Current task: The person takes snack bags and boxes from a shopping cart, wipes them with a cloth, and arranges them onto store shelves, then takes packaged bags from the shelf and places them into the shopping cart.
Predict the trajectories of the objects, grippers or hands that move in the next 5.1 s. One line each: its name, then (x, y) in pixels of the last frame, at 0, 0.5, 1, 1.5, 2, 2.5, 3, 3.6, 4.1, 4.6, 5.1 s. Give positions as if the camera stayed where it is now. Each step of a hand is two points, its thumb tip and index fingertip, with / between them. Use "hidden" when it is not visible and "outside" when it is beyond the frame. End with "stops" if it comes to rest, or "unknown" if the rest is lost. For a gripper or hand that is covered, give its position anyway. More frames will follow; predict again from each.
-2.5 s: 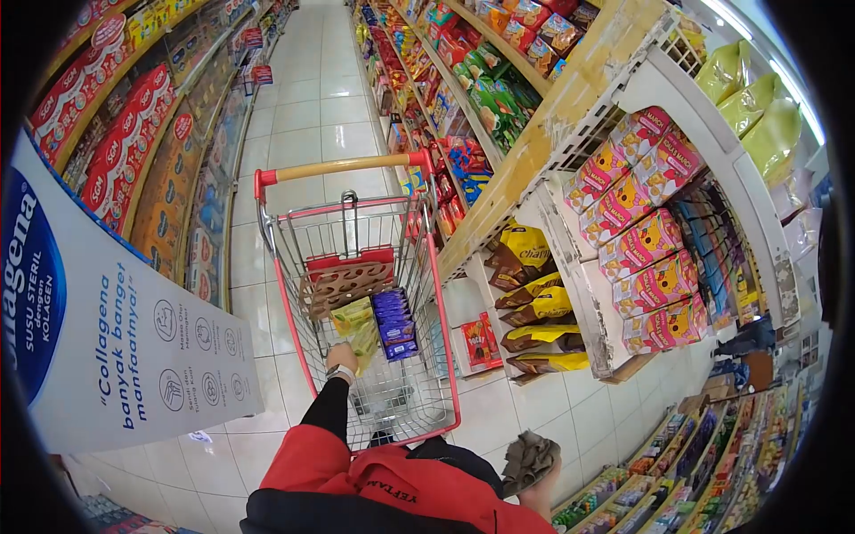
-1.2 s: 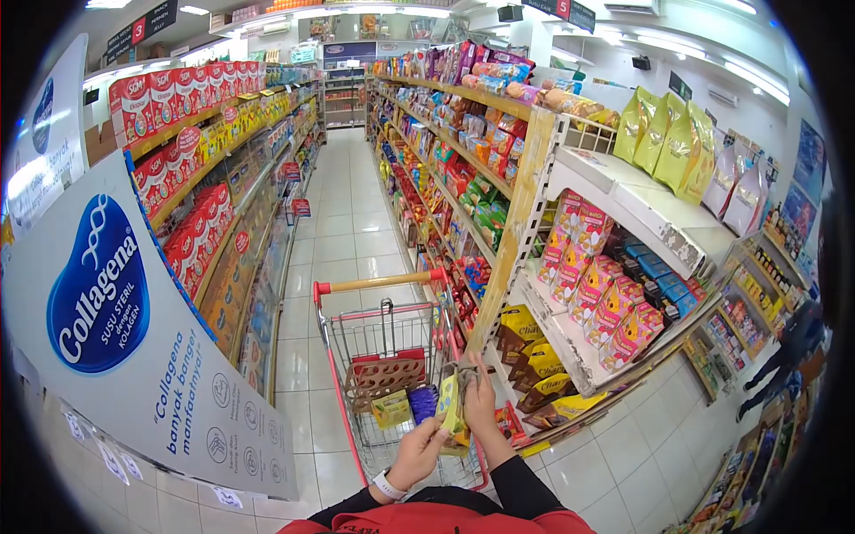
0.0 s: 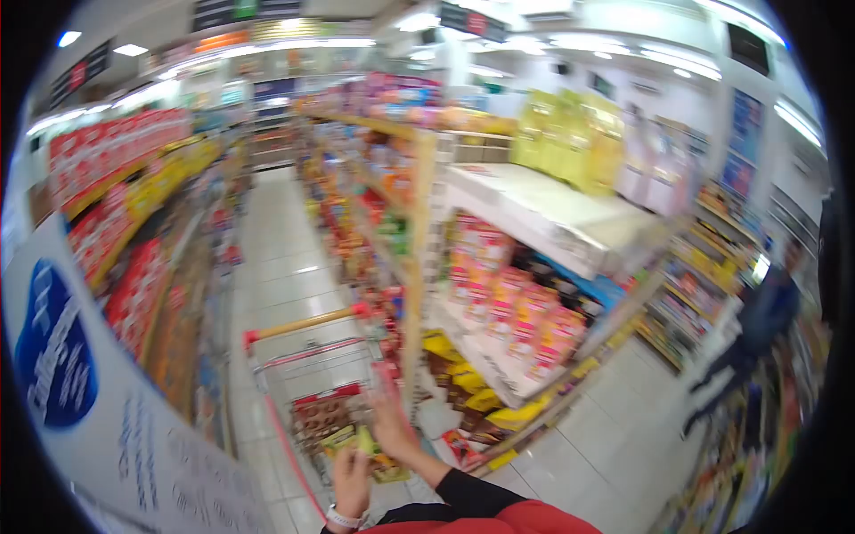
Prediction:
gray-brown cloth: (371, 411) (341, 426) (378, 427) (390, 433) (333, 454) (353, 441) (374, 440) (367, 428) (353, 405) (372, 399) (332, 470)
yellow mango snack pouch: (366, 453) (370, 429) (369, 448) (349, 436) (326, 432) (344, 454) (358, 466) (320, 451) (332, 433) (321, 426) (296, 441)
left hand: (362, 455)/(366, 455) (346, 449)/(351, 446) (354, 463)/(352, 447) (320, 453)/(326, 457) (351, 463)/(340, 446) (360, 467)/(351, 452) (355, 461)/(343, 445) (303, 446)/(300, 445) (331, 456)/(328, 458) (289, 451)/(289, 453) (272, 448)/(281, 431)
right hand: (368, 417)/(363, 392) (350, 448)/(343, 422) (383, 427)/(379, 413) (409, 414)/(387, 413) (350, 467)/(331, 431) (358, 455)/(374, 448) (374, 450)/(395, 447) (373, 427)/(375, 410) (356, 422)/(356, 402) (374, 407)/(367, 408) (344, 466)/(337, 453)

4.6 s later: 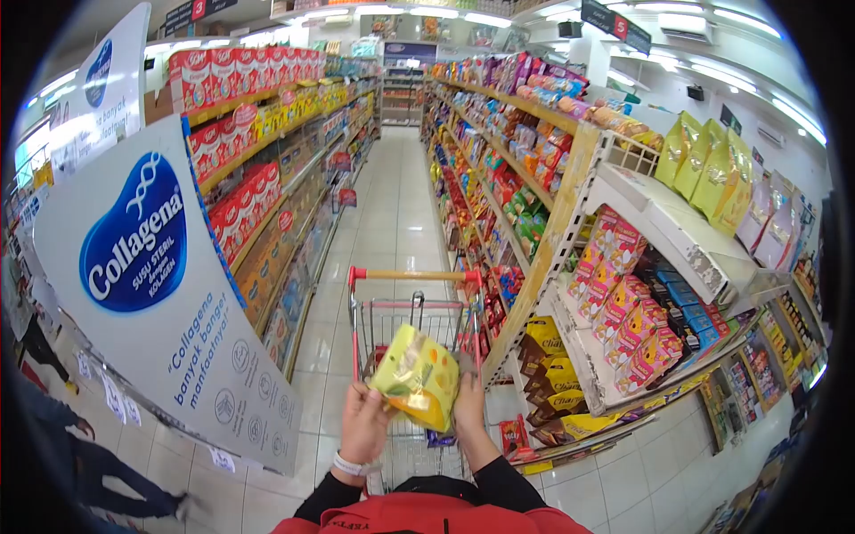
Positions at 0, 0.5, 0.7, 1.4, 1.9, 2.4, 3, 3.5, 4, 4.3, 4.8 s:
gray-brown cloth: (465, 366) (406, 422) (445, 400) (427, 370) (434, 372) (442, 406) (496, 389) (510, 413) (529, 401) (501, 407) (494, 393)
yellow mango snack pouch: (417, 376) (381, 384) (369, 389) (396, 411) (405, 408) (381, 374) (426, 373) (405, 356) (468, 383) (458, 391) (446, 392)
left hand: (374, 392)/(373, 393) (354, 384)/(366, 371) (338, 385)/(362, 374) (364, 408)/(391, 389) (373, 395)/(403, 383) (350, 383)/(373, 354) (398, 395)/(419, 359) (401, 371)/(396, 335) (488, 405)/(476, 357) (461, 390)/(459, 360) (431, 380)/(424, 379)
right hand: (465, 374)/(455, 373) (419, 421)/(419, 407) (443, 399)/(437, 389) (431, 374)/(424, 358) (455, 377)/(434, 354) (453, 436)/(431, 401) (491, 363)/(472, 355) (476, 406)/(474, 386) (498, 387)/(488, 354) (523, 361)/(489, 358) (492, 373)/(488, 371)

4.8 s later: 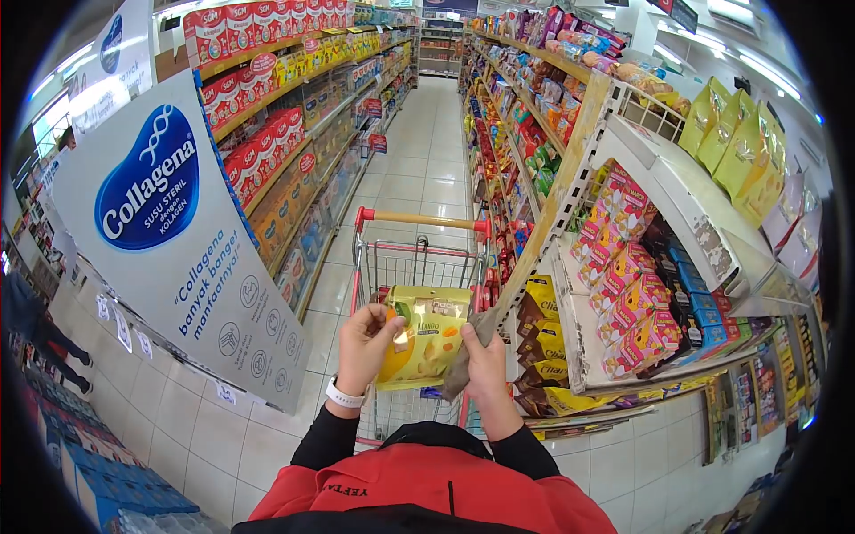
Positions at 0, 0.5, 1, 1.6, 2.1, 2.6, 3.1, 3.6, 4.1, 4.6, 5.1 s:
gray-brown cloth: (469, 347) (488, 317) (430, 338) (444, 385) (553, 452) (627, 495) (619, 476) (512, 431) (511, 446) (534, 501) (510, 434)
yellow mango snack pouch: (422, 338) (417, 330) (424, 291) (436, 189) (737, 95) (777, 185) (774, 197) stops
yellow mango snack pouch: hidden hidden hidden (406, 349) (406, 349) (406, 349) (406, 349) (406, 349) (406, 349) (401, 337) (396, 324)
left hand: (399, 321)/(393, 319) (378, 308)/(382, 314) (373, 301)/(378, 308) (373, 168)/(384, 170) (713, 15)/(710, 14) (789, 145)/(783, 143) (766, 128)/(754, 119) (407, 269)/(399, 263) (426, 354)/(428, 345) (515, 382)/(517, 374) (460, 359)/(457, 354)
right hand: (468, 325)/(467, 322) (487, 327)/(488, 303) (391, 376)/(393, 335) (464, 371)/(456, 358) (573, 451)/(564, 430) (646, 493)/(628, 488) (645, 470)/(631, 453) (551, 424)/(530, 410) (542, 447)/(524, 435) (564, 511)/(560, 490) (534, 438)/(520, 419)

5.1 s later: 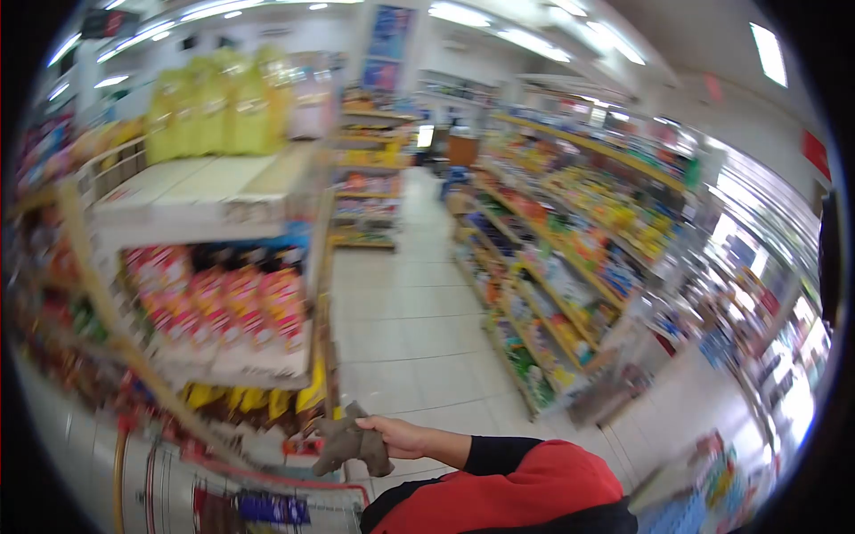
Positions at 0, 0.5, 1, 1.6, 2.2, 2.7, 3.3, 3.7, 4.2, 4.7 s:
gray-brown cloth: (351, 445) (233, 482) outside outside (224, 520) outside outside (254, 526) (246, 514) outside
left hand: (263, 486)/(257, 488) outside outside outside outside outside outside outside unknown
right hand: (355, 423)/(334, 436) (245, 433)/(219, 455) outside outside (215, 527)/outside outside outside (223, 526)/outside (204, 500)/(215, 519) outside

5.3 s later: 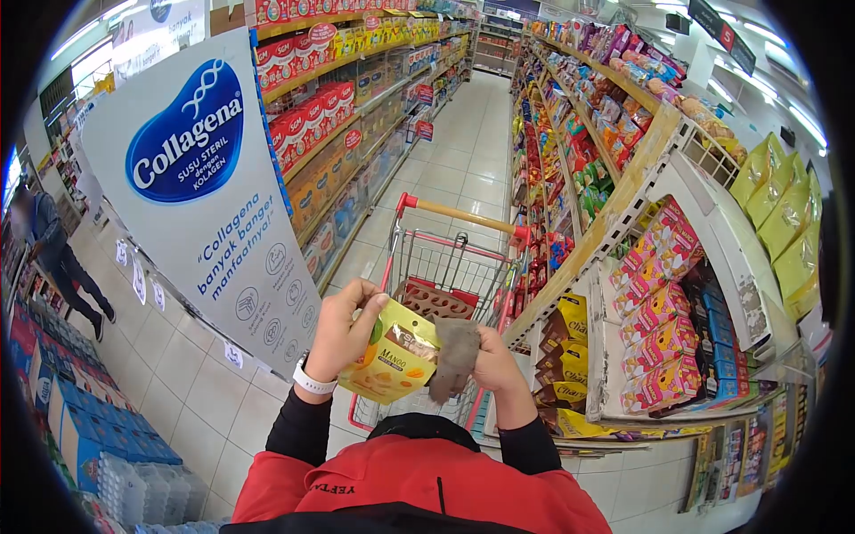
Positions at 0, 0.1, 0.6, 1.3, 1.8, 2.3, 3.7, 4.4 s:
gray-brown cloth: (454, 358) (457, 356) (457, 352) (451, 356) (467, 354) (463, 358) (489, 346) (433, 341)
yellow mango snack pouch: (394, 354) (396, 353) (401, 354) (399, 355) (402, 362) (410, 363) (394, 346) (423, 288)
left hand: (383, 299)/(377, 301) (383, 299)/(377, 300) (398, 307)/(389, 305) (398, 309)/(390, 307) (389, 313)/(382, 315) (399, 319)/(393, 321) (366, 297)/(367, 300) (411, 311)/(409, 314)
right hand: (451, 350)/(442, 332) (453, 350)/(445, 330) (454, 347)/(442, 326) (450, 347)/(439, 327) (466, 331)/(460, 317) (456, 353)/(447, 335) (502, 329)/(485, 320) (418, 374)/(421, 321)

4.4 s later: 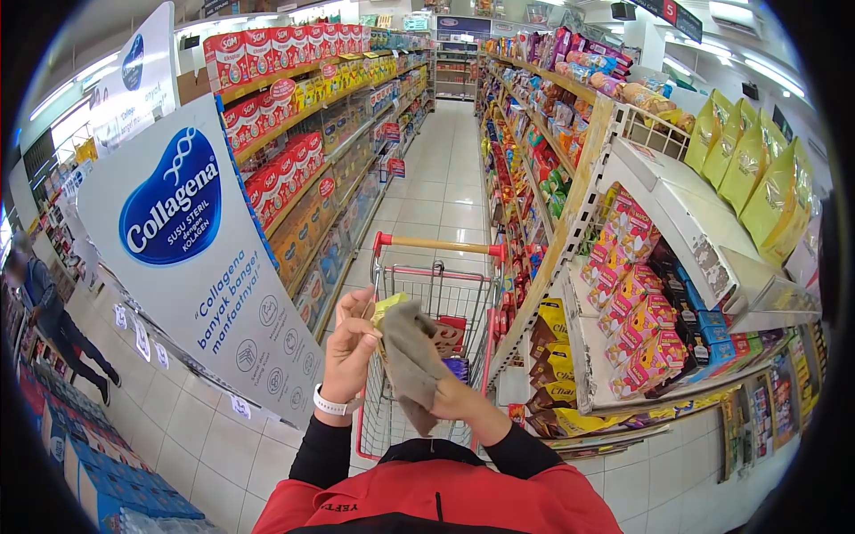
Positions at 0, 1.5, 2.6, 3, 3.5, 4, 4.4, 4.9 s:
gray-brown cloth: (412, 360) (449, 356) (419, 326) (460, 324) (414, 398) (436, 356) (461, 328) (404, 343)
yellow mango snack pouch: (387, 312) (416, 344) (389, 317) (404, 322) (411, 314) (376, 311) (380, 333) (374, 345)
left hand: (379, 334)/(379, 337) (402, 358)/(395, 345) (365, 337)/(383, 321) (354, 336)/(374, 321) (353, 309)/(357, 295) (338, 350)/(372, 321) (325, 350)/(370, 331) (360, 376)/(387, 352)
right hand: (403, 392)/(398, 345) (464, 318)/(465, 313) (399, 348)/(414, 308) (454, 318)/(451, 315) (464, 333)/(426, 329) (452, 346)/(442, 332) (459, 343)/(451, 325) (389, 356)/(392, 313)

